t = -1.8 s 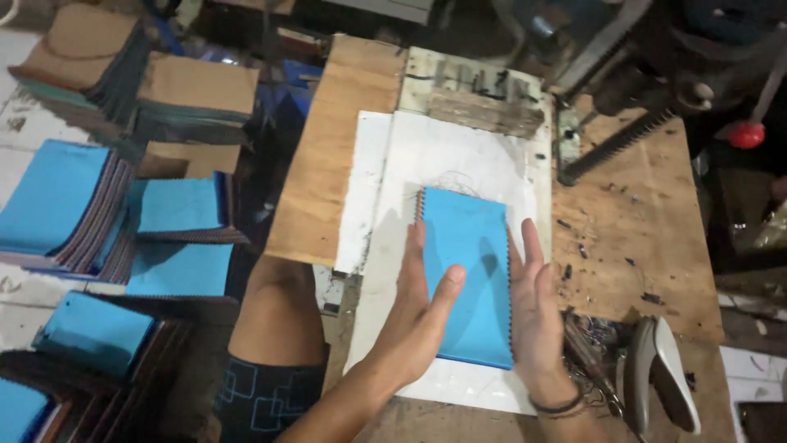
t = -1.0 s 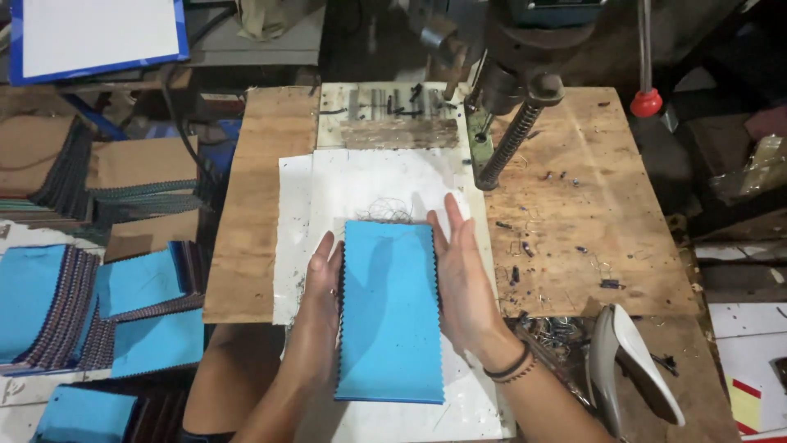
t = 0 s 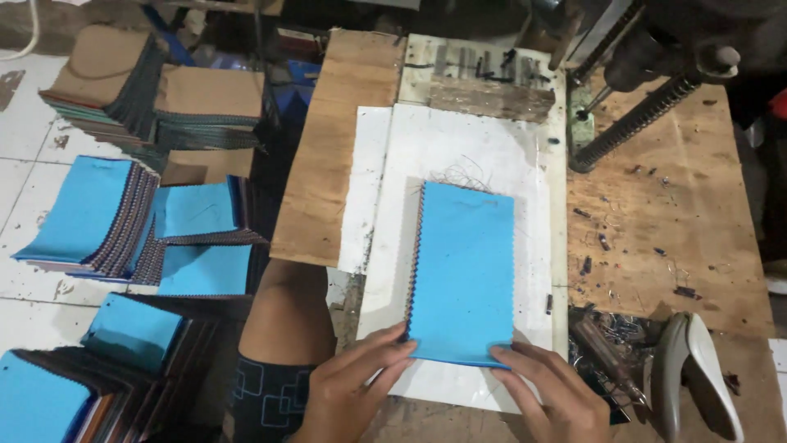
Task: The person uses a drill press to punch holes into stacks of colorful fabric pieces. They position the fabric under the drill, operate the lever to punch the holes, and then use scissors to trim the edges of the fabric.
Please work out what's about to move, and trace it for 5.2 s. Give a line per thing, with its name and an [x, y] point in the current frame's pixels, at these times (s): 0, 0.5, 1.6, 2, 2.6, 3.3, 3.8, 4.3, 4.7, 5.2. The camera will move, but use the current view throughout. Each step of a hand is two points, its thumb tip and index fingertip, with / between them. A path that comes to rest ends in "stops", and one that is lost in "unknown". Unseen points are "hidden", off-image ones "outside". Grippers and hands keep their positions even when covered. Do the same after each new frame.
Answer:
left hand: [406, 367]/[412, 344] [408, 381]/[411, 343] [417, 246]/[398, 209] [416, 405]/[417, 397] [425, 391]/[429, 359] [414, 378]/[430, 363] [410, 372]/[407, 341] [411, 384]/[411, 355] [415, 372]/[424, 357] [419, 355]/[410, 377]
right hand: [503, 377]/[490, 348] [501, 377]/[487, 345] [505, 199]/[514, 168] [478, 396]/[471, 355] [480, 361]/[473, 337] [482, 290]/[478, 279] [427, 393]/[439, 355] [448, 359]/[448, 332] [452, 350]/[453, 316] [440, 382]/[439, 337]

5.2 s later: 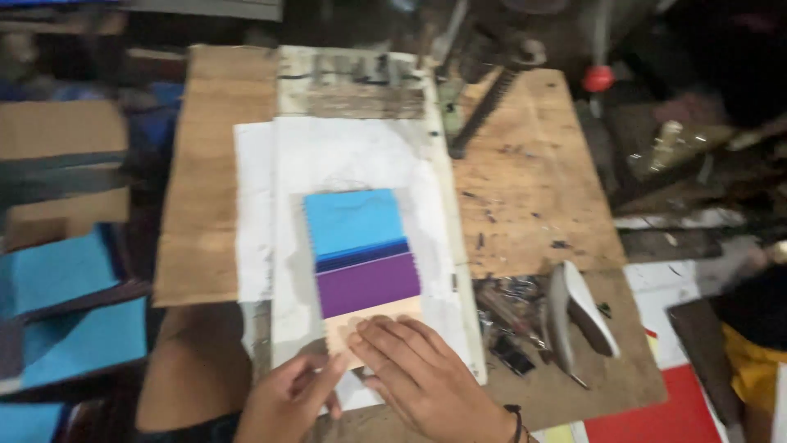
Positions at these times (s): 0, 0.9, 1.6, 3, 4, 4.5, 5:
blue-topped stack of fabric swatches: [364, 273] [367, 274] [367, 274] [367, 274] [366, 279] [374, 284] [386, 302]
black binder clip: [512, 353] [392, 413] [373, 417] [359, 382] [391, 355] hidden hidden
gray and white stapler: [575, 314] [575, 314] [575, 314] [575, 314] [575, 314] [574, 291] [548, 269]
left hand: [344, 362]/[340, 387] [370, 412]/[346, 358] [350, 383]/[350, 367] [349, 350]/[329, 379] [381, 316]/[339, 253] [383, 321]/[367, 298] [321, 256]/[313, 253]
right hand: [362, 383]/[351, 339] [426, 396]/[424, 417] [408, 430]/[395, 425] [380, 401]/[372, 423] [426, 359]/[409, 377] [544, 310]/[563, 276] [543, 281]/[547, 233]

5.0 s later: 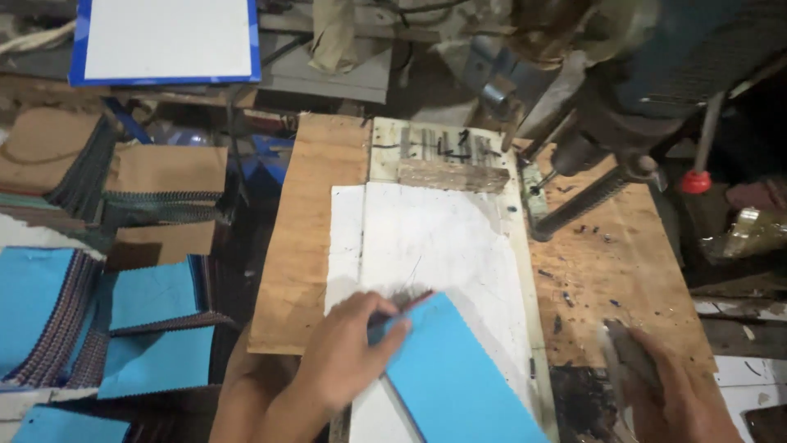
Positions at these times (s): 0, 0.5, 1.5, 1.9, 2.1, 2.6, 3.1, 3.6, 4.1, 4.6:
blue-topped stack of fabric swatches: [465, 381] [427, 396] [421, 386] [423, 399] [419, 388] [422, 381] [431, 401] [427, 407] stops
gray and white stapler: [630, 367] [461, 370] [448, 377] [449, 382] [448, 376] [450, 380] [469, 385] [451, 380] [449, 375] [450, 367]
left hand: [406, 325]/[394, 318] [396, 360]/[397, 342] [395, 357]/[405, 341] [394, 347]/[397, 358] [397, 345]/[394, 360] [394, 343]/[391, 357] [392, 350]/[395, 350] [392, 349]/[390, 353] stops
right hand: [626, 380]/[632, 330] [460, 392]/[446, 340] [436, 404]/[431, 349] [445, 405]/[431, 346] [442, 404]/[425, 343] [458, 400]/[436, 360] [464, 406]/[443, 349] [443, 397]/[425, 347] [440, 391]/[419, 341] [437, 374]/[435, 346]

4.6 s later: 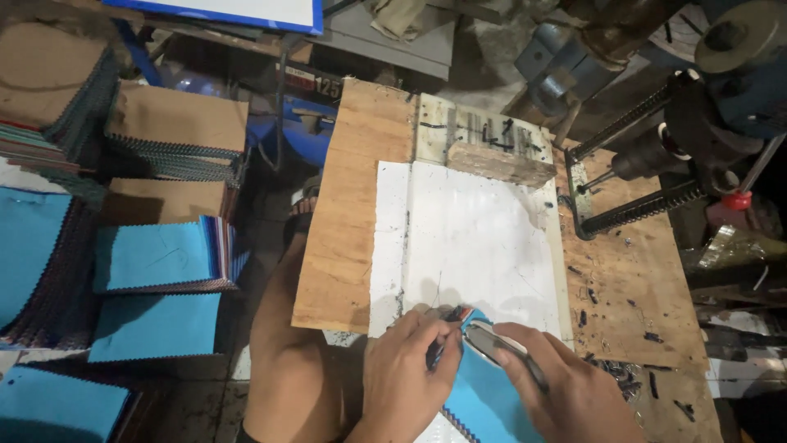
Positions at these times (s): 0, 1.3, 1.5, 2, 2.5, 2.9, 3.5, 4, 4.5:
blue-topped stack of fabric swatches: [492, 394] [551, 402] [544, 406] [564, 431] [506, 403] [543, 373] [536, 376] [531, 365] [519, 354]
gray and white stapler: [507, 353] [668, 379] [665, 379] [740, 398] [762, 421] stops
left hand: [453, 334]/[449, 337] [477, 337]/[471, 336] [464, 313]/[453, 317] [594, 354]/[574, 342] outside/[422, 390] [486, 378]/[475, 312] [492, 343]/[465, 285] outside/[504, 408] [448, 422]/[470, 390]
right hand: [501, 360]/[495, 332] [634, 365]/[643, 359] [644, 363]/[648, 358] [655, 393]/[651, 366] [574, 434]/[554, 381] [603, 343]/[580, 311] [619, 326]/[586, 280] [618, 323]/[618, 289] [553, 290]/[534, 269]

